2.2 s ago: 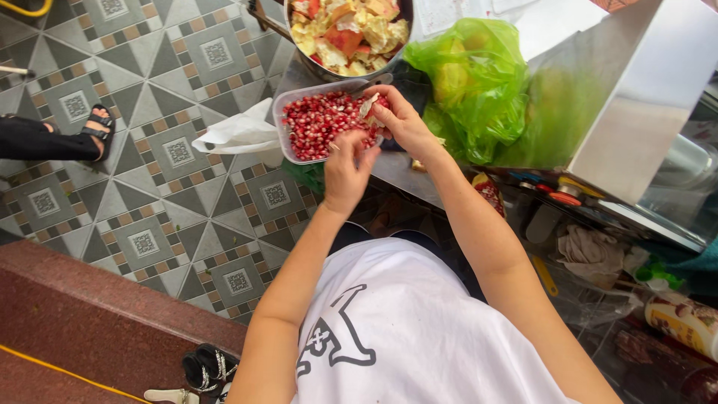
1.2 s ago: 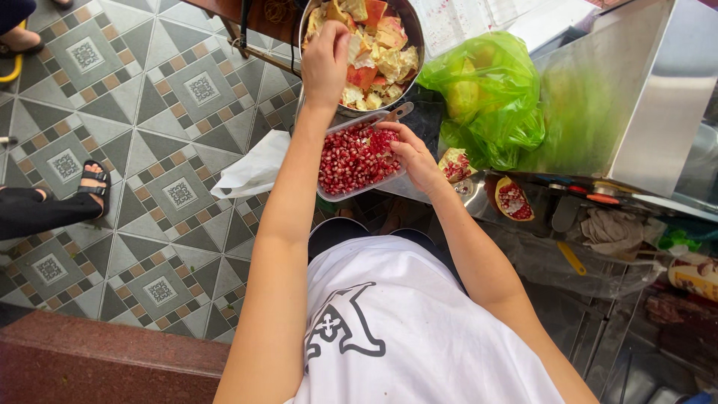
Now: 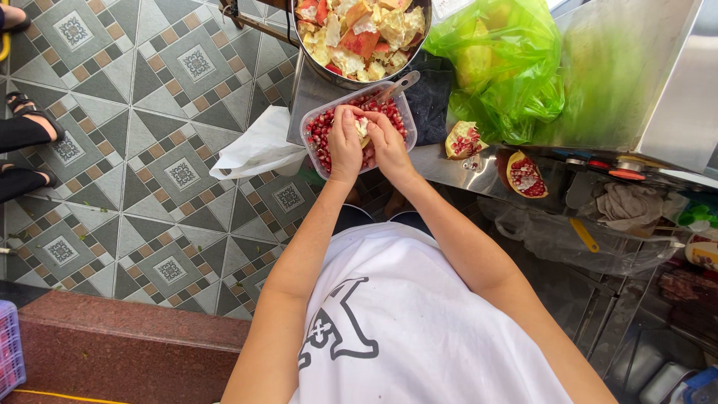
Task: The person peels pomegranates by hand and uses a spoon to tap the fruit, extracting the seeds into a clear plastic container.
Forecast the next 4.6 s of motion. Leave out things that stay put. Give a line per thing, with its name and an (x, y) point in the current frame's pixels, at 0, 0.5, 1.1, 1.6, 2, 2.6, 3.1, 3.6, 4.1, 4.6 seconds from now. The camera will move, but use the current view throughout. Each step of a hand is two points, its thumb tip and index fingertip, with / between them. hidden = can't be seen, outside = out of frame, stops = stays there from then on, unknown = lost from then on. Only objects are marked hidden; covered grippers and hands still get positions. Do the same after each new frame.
small pomegranate piece: (362, 129) (368, 126) (376, 131) (374, 119) (373, 118) (374, 124) (367, 116) (365, 123) (364, 123) (358, 120)
left hand: (348, 110)/(359, 113) (374, 124)/(365, 108) (366, 129)/(363, 123) (380, 119)/(373, 115) (359, 101)/(368, 107) (364, 110)/(370, 114) (359, 111)/(363, 114) (383, 128)/(370, 115) (382, 125)/(372, 117) (377, 123)/(372, 117)
right hand: (372, 121)/(362, 115) (377, 125)/(366, 118) (384, 134)/(377, 112) (379, 130)/(377, 102) (370, 127)/(371, 105) (382, 105)/(385, 103) (390, 101)/(390, 101) (380, 112)/(382, 109) (384, 112)/(385, 107) (380, 117)/(382, 111)

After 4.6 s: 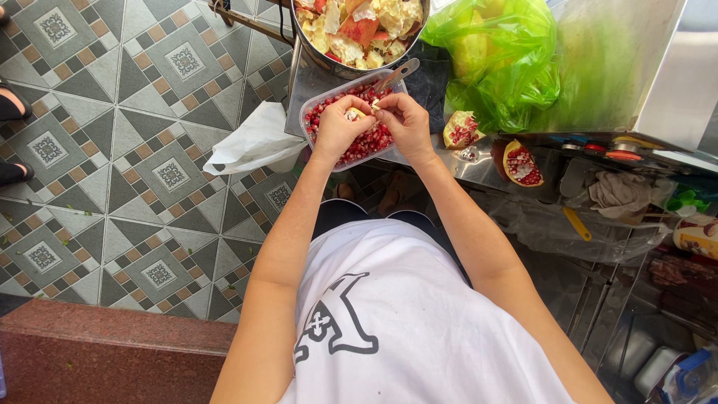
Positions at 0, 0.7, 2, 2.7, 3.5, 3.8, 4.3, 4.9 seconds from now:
small pomegranate piece: (356, 116) (361, 127) (365, 109) (348, 125) (367, 114) (375, 114) (367, 115) (366, 111)
left hand: (375, 119)/(370, 112) (381, 129)/(368, 119) (372, 116)/(368, 106) (350, 99)/(348, 106) (362, 110)/(362, 102) (367, 120)/(362, 104) (366, 111)/(362, 109) (363, 108)/(360, 107)
right hand: (377, 113)/(380, 107) (385, 105)/(388, 101) (383, 99)/(380, 89) (386, 43)/(388, 21) (375, 123)/(375, 113) (380, 121)/(381, 112) (375, 116)/(375, 112) (376, 112)/(376, 108)

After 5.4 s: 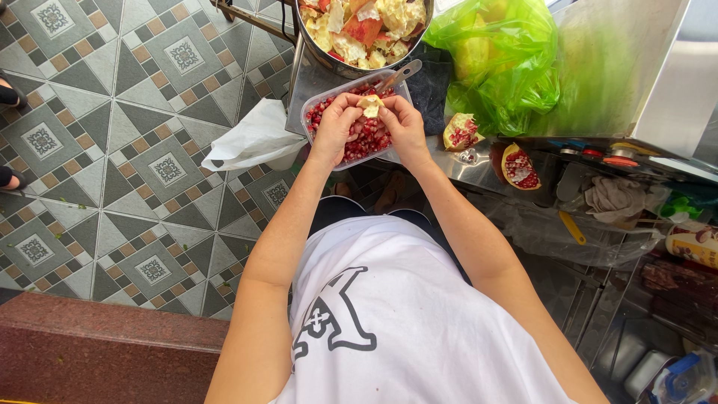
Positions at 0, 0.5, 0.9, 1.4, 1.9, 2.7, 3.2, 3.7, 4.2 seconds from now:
small pomegranate piece: (370, 105) (376, 97) (385, 93) hidden hidden hidden hidden hidden hidden
pomegranate chunk with pale pith: (461, 132) (461, 132) (461, 132) (461, 132) (461, 132) (476, 126) (387, 123) (361, 125) (363, 125)
left hand: (360, 109)/(364, 105) (374, 124)/(368, 108) (370, 121)/(366, 105) (334, 84)/(348, 68) unknown
right hand: (381, 108)/(375, 107) (388, 103)/(383, 101) (396, 98)/(392, 98) (412, 8)/(413, 12) (447, 60)/(446, 52) (448, 128)/(462, 107) (346, 104)/(345, 85) (464, 160)/(469, 150) (433, 97)/(438, 93)

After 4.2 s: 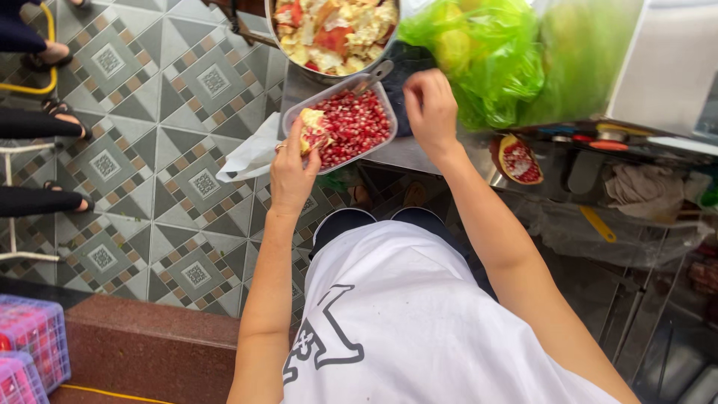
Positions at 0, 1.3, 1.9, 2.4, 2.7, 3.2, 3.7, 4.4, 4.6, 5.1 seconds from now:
left hand: (314, 150)/(297, 118) (313, 155)/(297, 123) (308, 149)/(308, 125) (311, 143)/(304, 120) (320, 149)/(299, 113) (295, 133)/(299, 124) (284, 125)/(294, 120) (311, 127)/(302, 124) (307, 130)/(307, 128) (306, 115)/(311, 118)
right hand: (411, 94)/(414, 89) (304, 134)/(310, 116) (323, 135)/(312, 107) (320, 146)/(306, 104) (320, 128)/(312, 104) (314, 132)/(307, 115) (329, 136)/(316, 118) (319, 119)/(315, 115) (313, 119)/(315, 120) (324, 104)/(322, 113)

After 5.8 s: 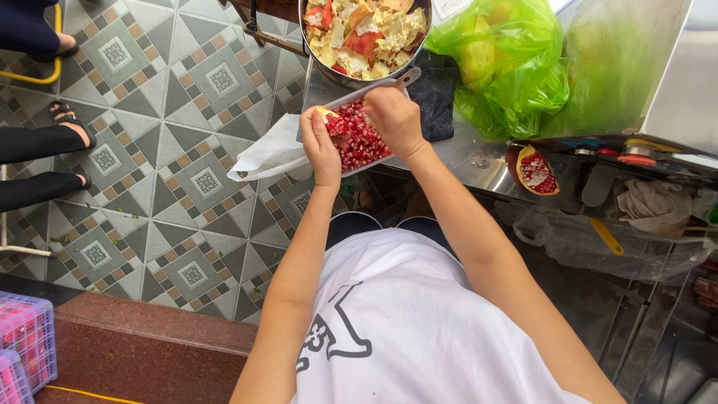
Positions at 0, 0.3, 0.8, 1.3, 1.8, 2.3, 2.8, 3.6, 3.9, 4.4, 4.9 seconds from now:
pomegranate chunk with pale pith: (376, 110) (439, 115) (452, 129) (463, 141) stops
small pomegranate wedge with yellow rind: (331, 121) (338, 125) (341, 119) (344, 120) (345, 120) (349, 114) (354, 109) (366, 114) (371, 102) (372, 74) (368, 78)
left hand: (315, 116)/(325, 110) (320, 120)/(329, 104) (334, 123)/(337, 111) (342, 123)/(337, 116) (339, 124)/(339, 118) (340, 114)/(339, 109) (342, 108)/(355, 107) (334, 89)/(343, 100) (355, 46)/(345, 53) (369, 70)/(362, 61) (364, 86)/(353, 80)
right hand: (371, 100)/(374, 93) (459, 90)/(448, 92) (450, 123)/(458, 112) (349, 124)/(346, 112) (349, 135)/(350, 110) (358, 116)/(351, 109) (363, 111)/(356, 106) (366, 117)/(364, 108) (370, 107)/(367, 97) (374, 80)/(370, 75) (373, 84)/(369, 85)

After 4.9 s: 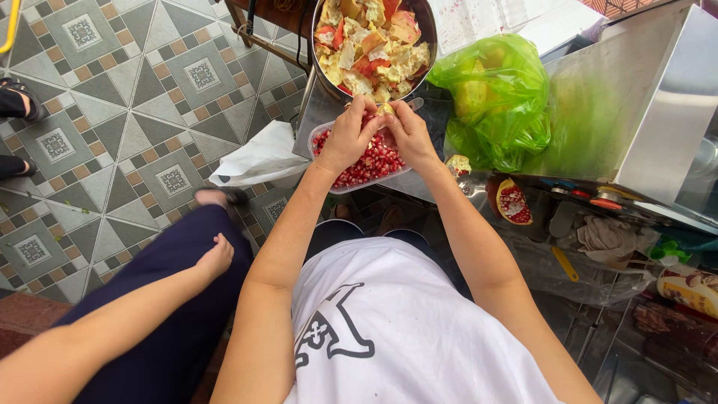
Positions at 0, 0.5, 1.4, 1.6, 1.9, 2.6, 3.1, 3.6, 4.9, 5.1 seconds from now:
pomegranate chunk with pale pith: (458, 166) (458, 166) (450, 171) (446, 170) (412, 147) (391, 148) (398, 142) (385, 145) (390, 139) (379, 141)
left hand: (381, 118)/(370, 110) (373, 161)/(367, 154) (462, 187)/(451, 171) (459, 182)/(445, 167) (401, 165)/(392, 147) (366, 148)/(363, 143) (348, 68)/(346, 62) (330, 145)/(331, 142) (352, 144)/(354, 133) (354, 144)/(353, 139)
right hand: (386, 116)/(381, 115) (408, 73)/(420, 60) (464, 159)/(463, 158) (456, 151)/(451, 156) (421, 119)/(411, 132) (396, 117)/(384, 130) (415, 106)/(390, 120) (386, 116)/(376, 121) (378, 132)/(375, 127) (361, 148)/(366, 139)

